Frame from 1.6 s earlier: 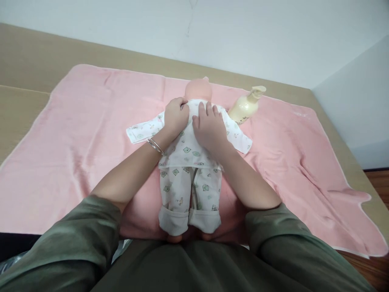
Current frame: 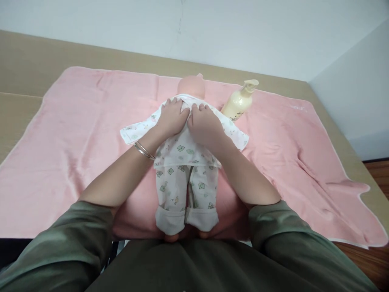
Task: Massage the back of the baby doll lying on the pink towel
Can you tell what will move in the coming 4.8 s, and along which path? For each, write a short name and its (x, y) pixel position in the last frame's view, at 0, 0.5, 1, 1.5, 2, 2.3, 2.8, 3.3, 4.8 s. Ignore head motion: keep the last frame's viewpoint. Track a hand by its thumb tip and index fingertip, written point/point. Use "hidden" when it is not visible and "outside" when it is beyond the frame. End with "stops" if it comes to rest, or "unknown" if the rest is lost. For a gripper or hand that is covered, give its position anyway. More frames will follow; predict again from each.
right hand: (192, 115)/(192, 110) (196, 108)/(198, 107) (194, 107)/(193, 110) (192, 109)/(194, 103) (190, 113)/(192, 102) (189, 112)/(188, 100) (192, 116)/(190, 116) (189, 110)/(193, 101) (194, 109)/(193, 110)

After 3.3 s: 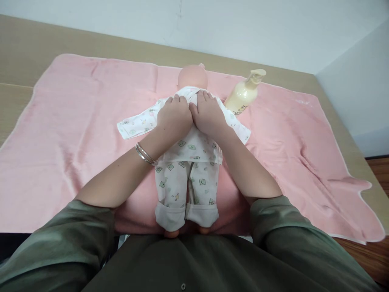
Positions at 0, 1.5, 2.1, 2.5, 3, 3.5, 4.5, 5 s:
left hand: (186, 107)/(189, 108) (185, 101)/(187, 103) (185, 99)/(186, 103) (193, 106)/(193, 98) (184, 99)/(188, 101) (181, 99)/(186, 102) (187, 101)/(192, 96) (175, 75)/(180, 62)
right hand: (191, 103)/(195, 94) (196, 101)/(194, 103) (193, 111)/(192, 106) (197, 100)/(201, 92) (190, 108)/(184, 96) (187, 114)/(186, 98) (195, 97)/(193, 90) (185, 102)/(184, 89)

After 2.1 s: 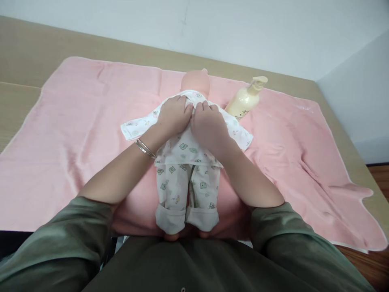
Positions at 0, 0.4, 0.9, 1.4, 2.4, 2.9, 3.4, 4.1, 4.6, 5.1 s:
left hand: (188, 103)/(188, 106) (195, 109)/(195, 101) (187, 103)/(190, 104) (184, 102)/(188, 105) (190, 104)/(194, 99) (178, 80)/(183, 68) (168, 63)/(176, 49) (169, 73)/(174, 73) (183, 77)/(191, 78) (241, 69)/(248, 65)
right hand: (195, 114)/(194, 110) (199, 104)/(203, 96) (192, 112)/(186, 99) (189, 117)/(189, 102) (198, 101)/(196, 94) (187, 106)/(187, 93) (182, 114)/(179, 100) (187, 113)/(181, 101) (273, 69)/(263, 33) (249, 73)/(260, 34)

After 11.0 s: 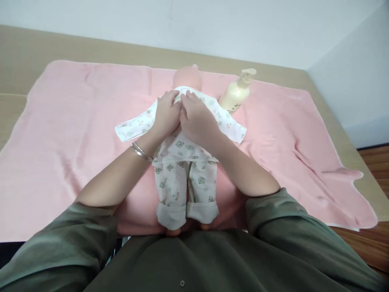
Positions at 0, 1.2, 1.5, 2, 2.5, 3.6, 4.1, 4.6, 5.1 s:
right hand: (184, 109)/(177, 95) (181, 111)/(182, 96) (183, 104)/(186, 86) (182, 102)/(190, 88) (182, 102)/(190, 89) (182, 101)/(193, 91) (181, 114)/(184, 97) (187, 105)/(186, 92) (187, 103)/(189, 91)

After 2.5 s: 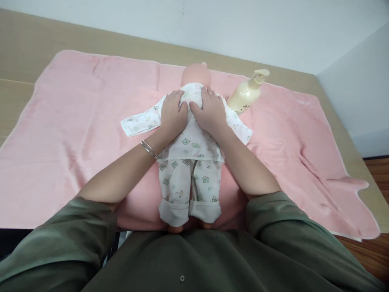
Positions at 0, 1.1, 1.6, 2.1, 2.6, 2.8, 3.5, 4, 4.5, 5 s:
left hand: (183, 104)/(187, 93) (184, 103)/(187, 94) (189, 96)/(187, 92) (194, 104)/(193, 93) (192, 106)/(193, 95) (190, 102)/(193, 95) (193, 104)/(193, 93) (201, 113)/(199, 98) (197, 110)/(198, 95) (185, 99)/(192, 93)
right hand: (190, 99)/(199, 87) (190, 99)/(202, 89) (190, 112)/(193, 95) (196, 104)/(195, 90) (196, 101)/(198, 89) (193, 106)/(196, 93) (199, 107)/(197, 103) (202, 103)/(199, 102) (203, 112)/(196, 113) (195, 109)/(192, 104)

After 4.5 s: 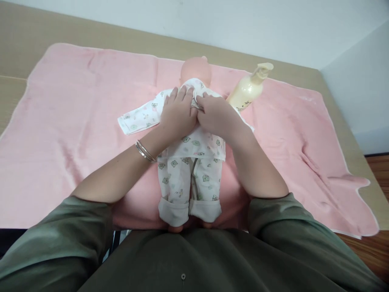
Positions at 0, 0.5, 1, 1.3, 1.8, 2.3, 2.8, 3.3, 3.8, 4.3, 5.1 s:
left hand: (196, 107)/(198, 91) (185, 95)/(192, 89) (186, 95)/(187, 87) (194, 106)/(196, 93) (193, 100)/(192, 89) (187, 93)/(188, 86) (189, 94)/(192, 90) (195, 104)/(196, 96) (186, 93)/(188, 92) (188, 93)/(187, 90) (192, 98)/(192, 88)
right hand: (203, 109)/(196, 110) (195, 105)/(192, 101) (192, 96)/(199, 85) (195, 94)/(199, 86) (199, 95)/(198, 91) (191, 104)/(191, 91) (195, 103)/(199, 90) (198, 96)/(202, 84) (192, 100)/(193, 88) (193, 93)/(199, 80) (199, 100)/(196, 96)

